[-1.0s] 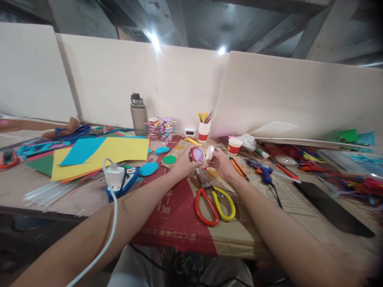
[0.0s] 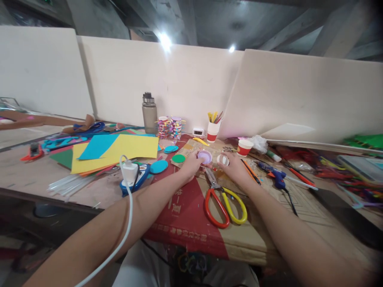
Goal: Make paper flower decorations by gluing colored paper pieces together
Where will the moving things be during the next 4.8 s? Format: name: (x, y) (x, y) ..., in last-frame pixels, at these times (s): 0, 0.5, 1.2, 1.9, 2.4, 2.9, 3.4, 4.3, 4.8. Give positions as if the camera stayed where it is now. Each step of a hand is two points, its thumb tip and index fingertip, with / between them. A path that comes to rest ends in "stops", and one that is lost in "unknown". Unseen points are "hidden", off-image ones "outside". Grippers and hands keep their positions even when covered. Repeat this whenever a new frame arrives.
short paper cup with purple inside: (204, 157) (203, 156) (196, 154) (200, 156) (200, 157) (201, 158) (202, 155) (208, 156) hidden
blue paper circle: (171, 149) (171, 149) (171, 149) (171, 149) (167, 150) (189, 149) (224, 148) (215, 153) (214, 155)
left hand: (207, 160)/(207, 155) (207, 159)/(207, 153) (199, 155)/(198, 150) (201, 160)/(203, 155) unknown
right hand: (219, 162)/(220, 154) (218, 165)/(217, 159) (220, 162)/(223, 155) (188, 140)/(187, 141) (168, 154)/(169, 147) (173, 138)/(171, 135) (229, 144)/(223, 144) (212, 161)/(214, 146) (212, 162)/(210, 147)

